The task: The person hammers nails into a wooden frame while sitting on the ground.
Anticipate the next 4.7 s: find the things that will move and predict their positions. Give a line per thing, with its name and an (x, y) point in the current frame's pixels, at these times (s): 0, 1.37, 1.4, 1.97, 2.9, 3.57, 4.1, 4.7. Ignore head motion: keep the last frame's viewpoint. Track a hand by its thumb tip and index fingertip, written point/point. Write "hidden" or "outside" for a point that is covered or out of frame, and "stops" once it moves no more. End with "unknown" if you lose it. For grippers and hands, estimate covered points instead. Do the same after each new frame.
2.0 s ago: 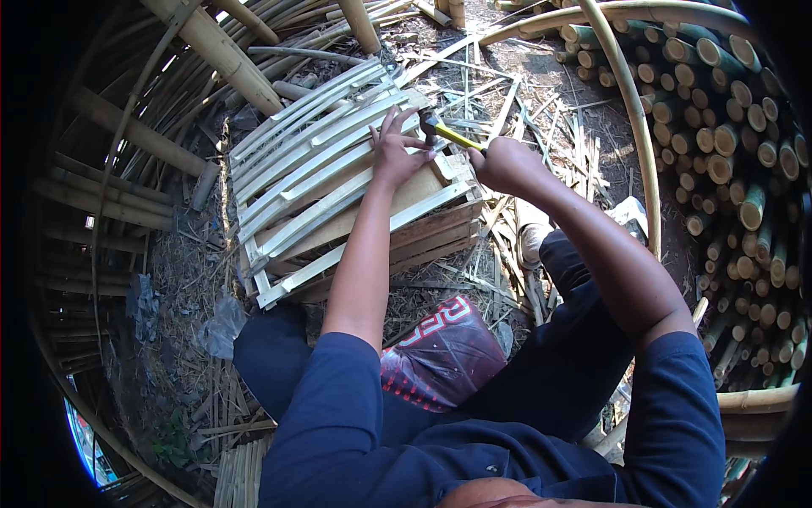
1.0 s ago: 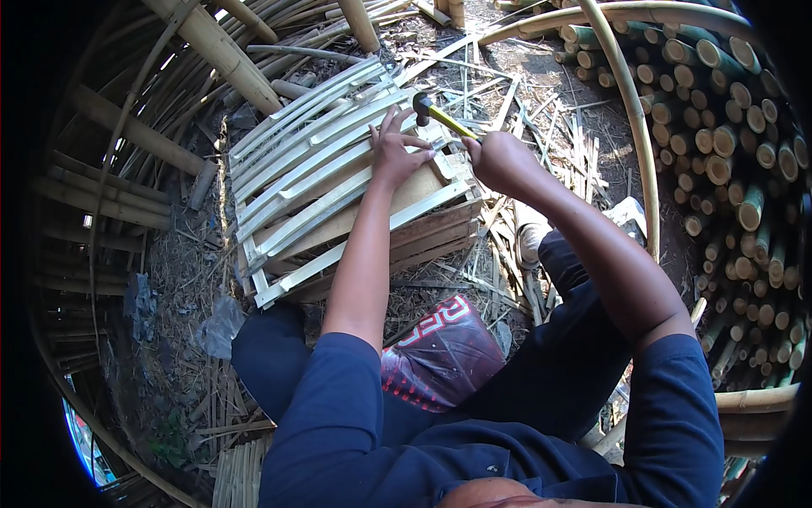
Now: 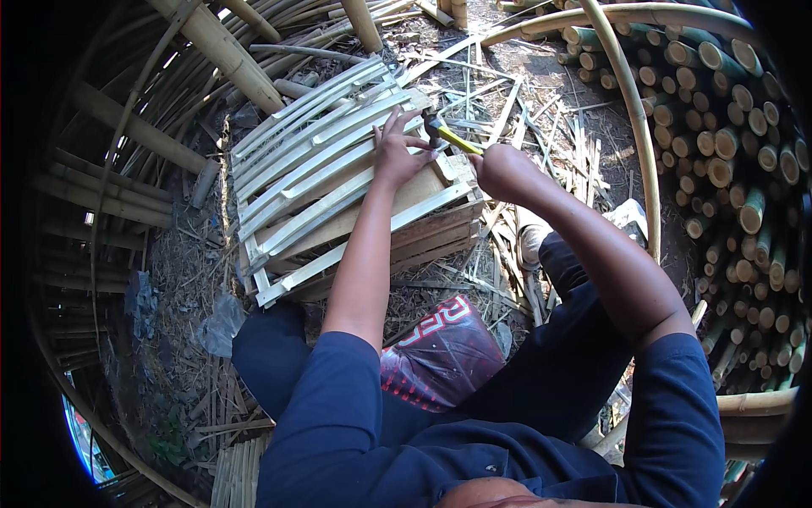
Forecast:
claw hammer with yellow and black handle: (458, 141) (463, 132) (462, 132) (464, 133) (450, 127) (456, 124) (455, 116) (448, 109)
left hand: (434, 156)/(431, 149) (437, 154)/(434, 142) (436, 154)/(433, 142) (436, 153)/(435, 144) (380, 129)/(383, 119) (432, 147)/(428, 149) (408, 133)/(410, 130) (412, 150)/(410, 137)
right hand: (468, 153)/(488, 174) (476, 145)/(504, 167) (476, 145)/(503, 168) (474, 147)/(502, 169) (464, 145)/(484, 163) (470, 142)/(490, 155) (466, 131)/(490, 149) (461, 126)/(478, 140)

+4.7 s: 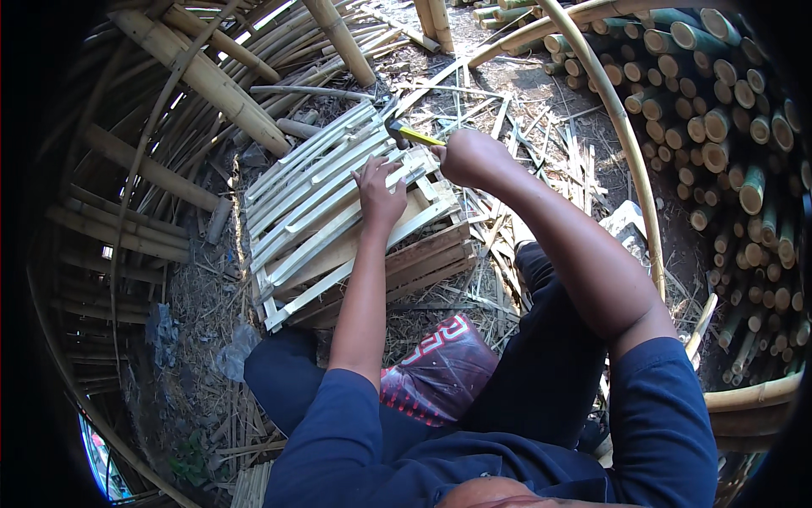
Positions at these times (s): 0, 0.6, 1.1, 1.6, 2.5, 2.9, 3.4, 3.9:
claw hammer with yellow and black handle: (424, 138) (422, 142) (415, 141) (426, 146) (439, 154) (437, 152) (436, 152) (432, 160)
left hand: (401, 180)/(398, 168) (409, 178)/(403, 173) (409, 179)/(405, 174) (417, 180)/(413, 177) (415, 181)/(412, 175) (410, 181)/(412, 179) (359, 184)/(341, 169) (364, 181)/(349, 168)
right hand: (436, 154)/(456, 164) (435, 157)/(457, 166) (424, 152)/(454, 164) (444, 159)/(468, 168) (454, 165)/(481, 176) (453, 165)/(479, 175) (452, 164)/(478, 176) (447, 169)/(476, 182)

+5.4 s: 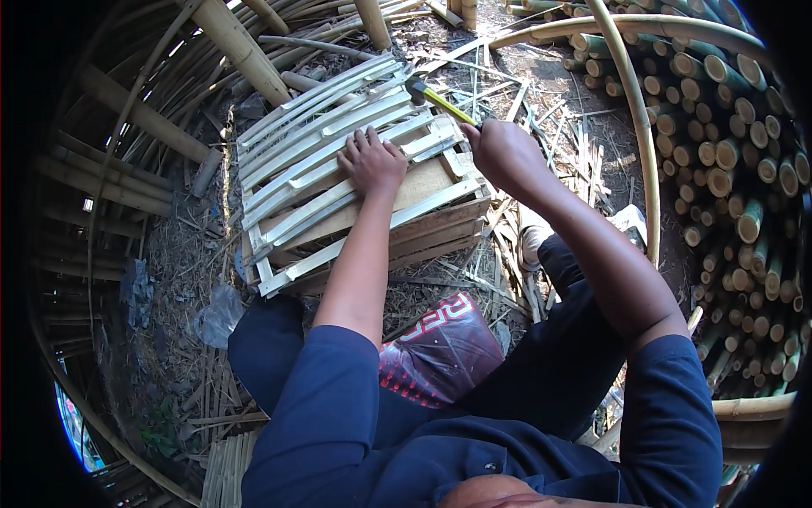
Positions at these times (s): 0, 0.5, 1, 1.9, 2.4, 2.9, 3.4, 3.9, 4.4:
claw hammer with yellow and black handle: (449, 109) (459, 125) (453, 126) (453, 115) (454, 128) (446, 109) (463, 142) (449, 98) (464, 147)
right hand: (464, 134)/(488, 155) (468, 142)/(488, 161) (466, 139)/(484, 159) (466, 135)/(483, 156) (465, 146)/(484, 162) (461, 138)/(478, 158) (468, 154)/(486, 173) (463, 130)/(479, 153) (466, 151)/(486, 170)

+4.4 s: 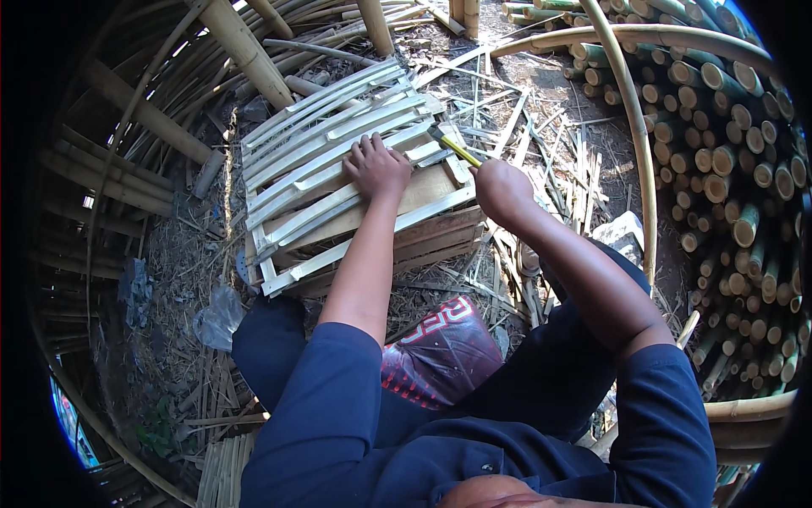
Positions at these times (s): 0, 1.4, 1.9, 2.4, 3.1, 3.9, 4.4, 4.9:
claw hammer with yellow and black handle: (463, 154) (470, 154) (446, 122) (467, 155) (468, 155) (461, 139) (441, 114) (489, 131)
right hand: (464, 157)/(484, 176) (471, 162)/(491, 181) (462, 151)/(480, 168) (468, 163)/(487, 183) (471, 167)/(488, 185) (469, 156)/(487, 176) (459, 145)/(479, 163) (489, 135)/(496, 161)

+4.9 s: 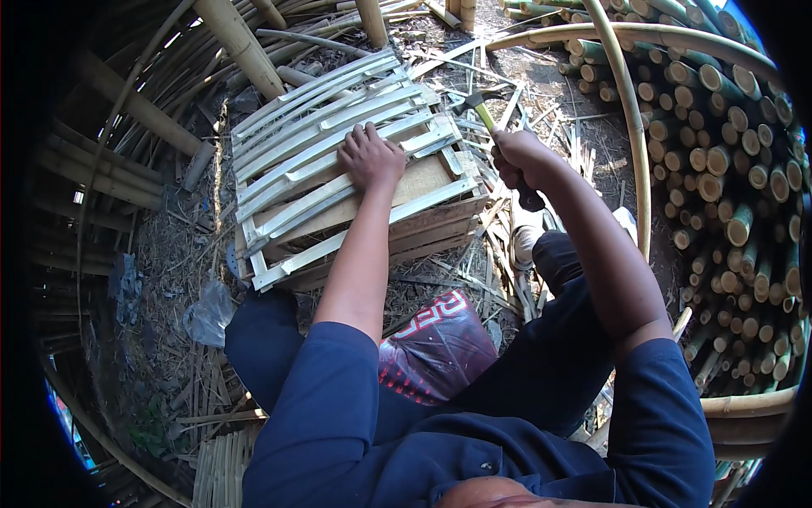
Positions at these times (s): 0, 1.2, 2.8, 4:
claw hammer with yellow and black handle: (490, 123) (480, 133) (462, 142) (465, 134)
right hand: (490, 127)/(496, 153) (482, 143)/(483, 167) (472, 164)/(493, 186) (474, 151)/(492, 174)

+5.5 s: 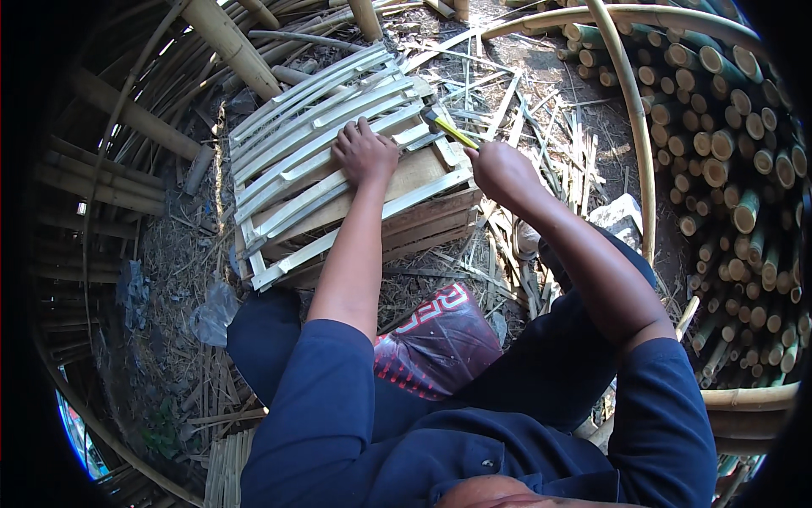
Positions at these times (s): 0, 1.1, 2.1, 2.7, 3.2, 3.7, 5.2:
claw hammer with yellow and black handle: (455, 133) (459, 134) (463, 141) (471, 147) (461, 137) (461, 141) (489, 84)
left hand: (376, 136)/(362, 121) (376, 136)/(363, 123) (377, 136)/(363, 122) (375, 138)/(361, 126) (378, 136)/(364, 124) (378, 135)/(365, 120) (397, 159)/(391, 125)
right hand: (466, 151)/(485, 171) (468, 152)/(487, 174) (474, 157)/(491, 177) (476, 163)/(492, 177) (474, 156)/(490, 176) (471, 158)/(487, 171) (495, 108)/(507, 130)

